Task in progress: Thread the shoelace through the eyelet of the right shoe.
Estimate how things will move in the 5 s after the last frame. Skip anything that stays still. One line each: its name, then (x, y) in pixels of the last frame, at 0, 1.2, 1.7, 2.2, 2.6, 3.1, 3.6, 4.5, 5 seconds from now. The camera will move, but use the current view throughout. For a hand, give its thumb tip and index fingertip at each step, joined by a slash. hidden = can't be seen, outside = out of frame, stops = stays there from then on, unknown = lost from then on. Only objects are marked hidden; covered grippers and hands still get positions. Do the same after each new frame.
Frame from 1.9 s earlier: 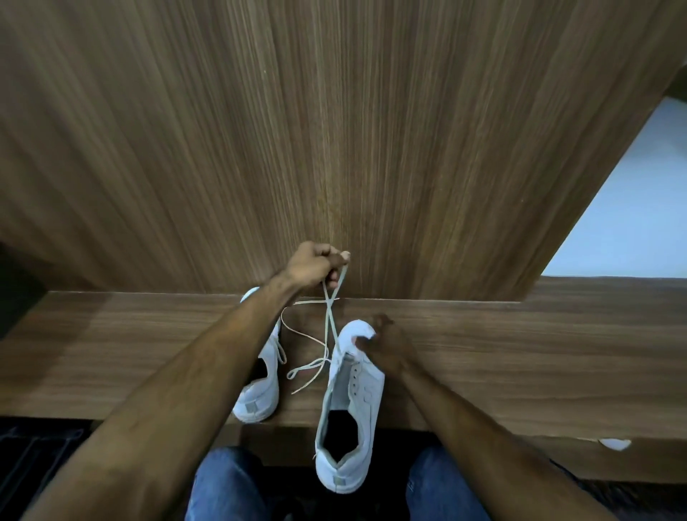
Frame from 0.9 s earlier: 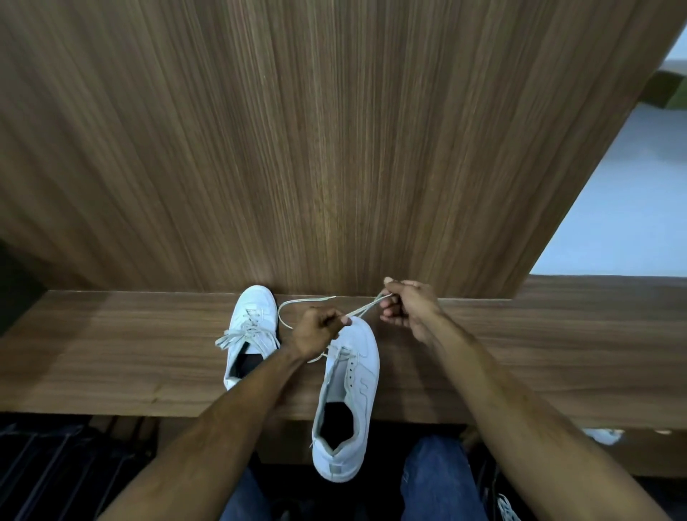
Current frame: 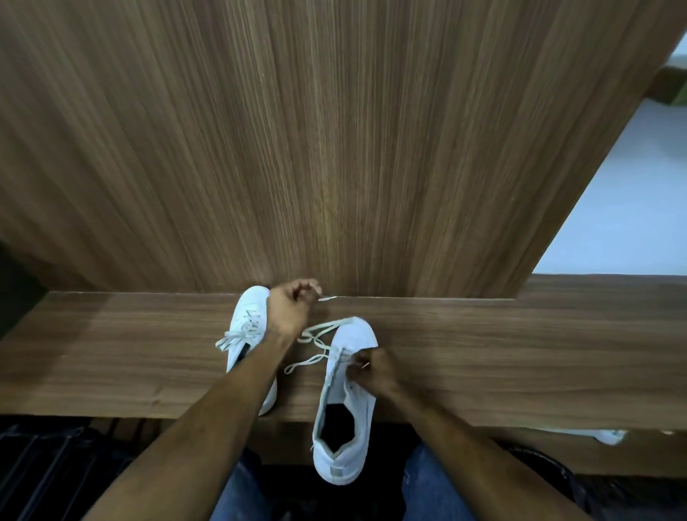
white shoelace: (318, 335) (317, 336) (318, 336) (355, 347) (327, 338) (358, 351) (347, 350) stops
left hand: (315, 292)/(321, 288) (347, 354)/(342, 358) (350, 355)/(351, 354) (344, 361)/(334, 355) (340, 361)/(336, 358) (340, 362)/(338, 362) (340, 363)/(336, 364) (329, 353)/(321, 343) (333, 347)/(331, 341)
right hand: (348, 370)/(350, 376) (369, 370)/(356, 371) (365, 366)/(355, 367) (436, 302)/(430, 292) (364, 365)/(360, 362) (410, 319)/(409, 296) (396, 318)/(383, 316) (373, 362)/(375, 365) (385, 352)/(379, 345)

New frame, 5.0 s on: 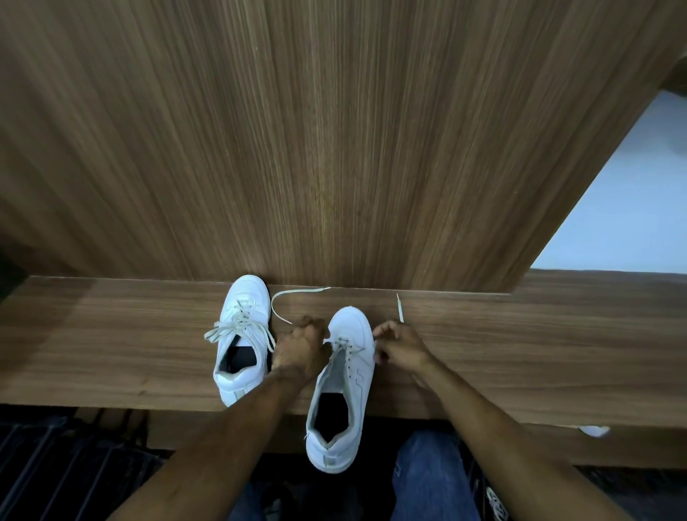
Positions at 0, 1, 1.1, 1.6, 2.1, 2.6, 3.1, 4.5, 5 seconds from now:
white shoelace: (345, 345) (347, 342) (348, 344) (351, 339) (347, 345) (339, 348) (333, 351) (324, 335) (309, 330)
left hand: (327, 340)/(324, 334) (326, 319)/(323, 328) (338, 323)/(336, 330) (309, 329)/(315, 335) (338, 345)/(341, 349) (335, 365)/(332, 354) (321, 363)/(322, 371) (324, 346)/(321, 352) (299, 308)/(302, 312)
right hand: (379, 346)/(374, 340) (390, 318)/(395, 319) (365, 328)/(368, 313) (425, 321)/(426, 317) (368, 344)/(362, 347) (350, 343)/(344, 343) (340, 356)/(335, 356) (338, 363)/(353, 362) (334, 365)/(352, 368)

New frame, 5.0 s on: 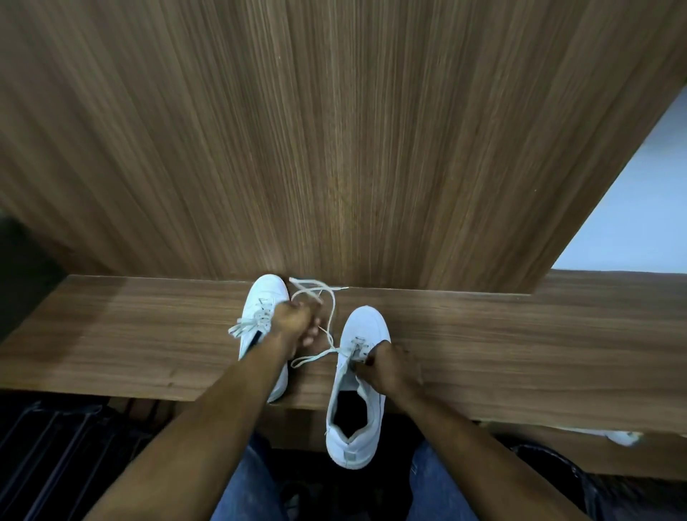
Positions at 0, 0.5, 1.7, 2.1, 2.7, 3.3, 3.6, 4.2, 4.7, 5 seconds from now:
white shoelace: (327, 328) (328, 328) (338, 318) (346, 322) (353, 323) (347, 319) (345, 342) (363, 345) stops
left hand: (318, 306)/(321, 310) (315, 298)/(317, 299) (361, 261)/(354, 273) (322, 302)/(319, 309) (304, 313)/(299, 321) (298, 258)/(295, 260) (334, 301)/(342, 303) (358, 355)/(360, 350) stops
right hand: (352, 362)/(370, 365) (354, 362)/(372, 369) (357, 290)/(354, 292) (409, 316)/(410, 311) (427, 323)/(415, 322) (399, 342)/(390, 338) (352, 374)/(365, 374) (380, 365)/(376, 373) (380, 368)/(369, 373) (376, 362)/(365, 361)

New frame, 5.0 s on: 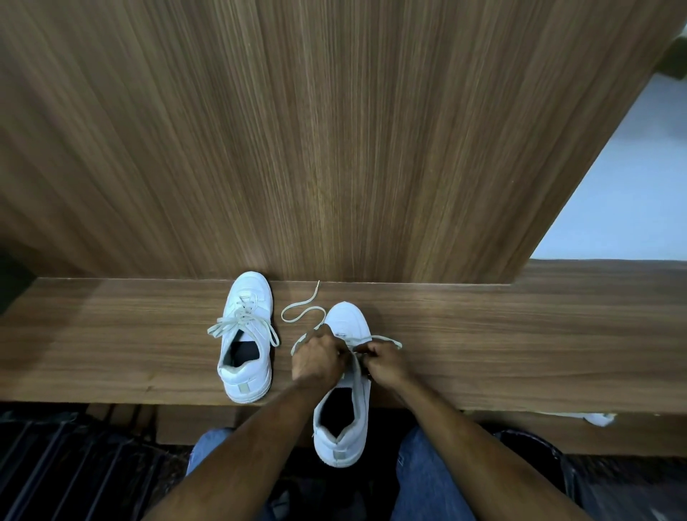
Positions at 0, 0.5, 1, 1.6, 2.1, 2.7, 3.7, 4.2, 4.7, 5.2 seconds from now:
white shoelace: (348, 339) (358, 342) (338, 345) (346, 345) (355, 340) (341, 344) (319, 331) (341, 345) stops
left hand: (345, 350)/(342, 348) (344, 359)/(325, 339) (342, 358)/(334, 353) (340, 357)/(334, 355) (342, 358)/(336, 357) (328, 357)/(330, 357) (370, 328)/(375, 335) (309, 319)/(316, 326) (318, 326)/(324, 332) (338, 343)/(339, 349)
right hand: (359, 356)/(349, 356) (431, 286)/(422, 281) (361, 348)/(359, 351) (391, 337)/(387, 319) (415, 307)/(406, 306) (356, 353)/(358, 355) (361, 301)/(356, 293) (412, 322)/(402, 320) (399, 309)/(392, 311) (357, 346)/(348, 330)

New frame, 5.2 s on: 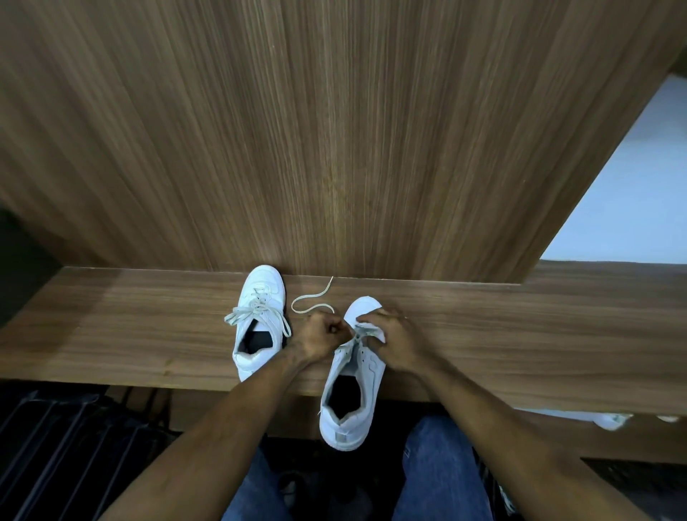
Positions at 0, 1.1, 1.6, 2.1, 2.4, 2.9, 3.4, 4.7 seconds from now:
white shoelace: (354, 332) (344, 343) (344, 342) (325, 302) (326, 321) (323, 304) (325, 315) (336, 315)
left hand: (349, 334)/(349, 341) (336, 353)/(334, 358) (337, 350)/(338, 356) (277, 235)/(290, 233) (333, 336)/(334, 343) (296, 249)/(300, 248) (303, 289)/(292, 295) (356, 264)/(353, 277)
right hand: (367, 338)/(358, 322) (354, 347)/(354, 349) (351, 349)/(348, 348) (342, 362)/(365, 362) (346, 364)/(366, 367) (341, 367)/(367, 375) (344, 366)/(370, 378) (352, 290)/(352, 288)

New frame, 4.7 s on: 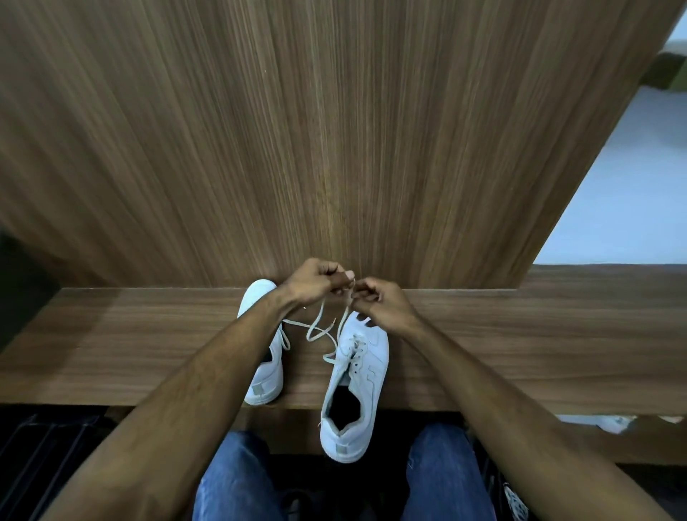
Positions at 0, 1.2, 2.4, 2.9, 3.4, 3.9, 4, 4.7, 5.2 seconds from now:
white shoelace: (334, 327) (351, 335) (354, 337) (356, 338) (357, 338) (370, 349) (367, 348) (373, 350) (357, 349)
left hand: (352, 275)/(349, 288) (306, 297)/(303, 304) (359, 358)/(356, 351) (360, 359)/(354, 354) (357, 361)/(358, 357) (350, 361)/(346, 358) stops
right hand: (349, 301)/(349, 299) (402, 331)/(398, 340) (373, 371)/(368, 378) (377, 374)/(367, 372) (370, 364)/(365, 367) (424, 321)/(419, 311) (396, 346)/(391, 335) (431, 300)/(430, 286) (389, 334)/(380, 337)

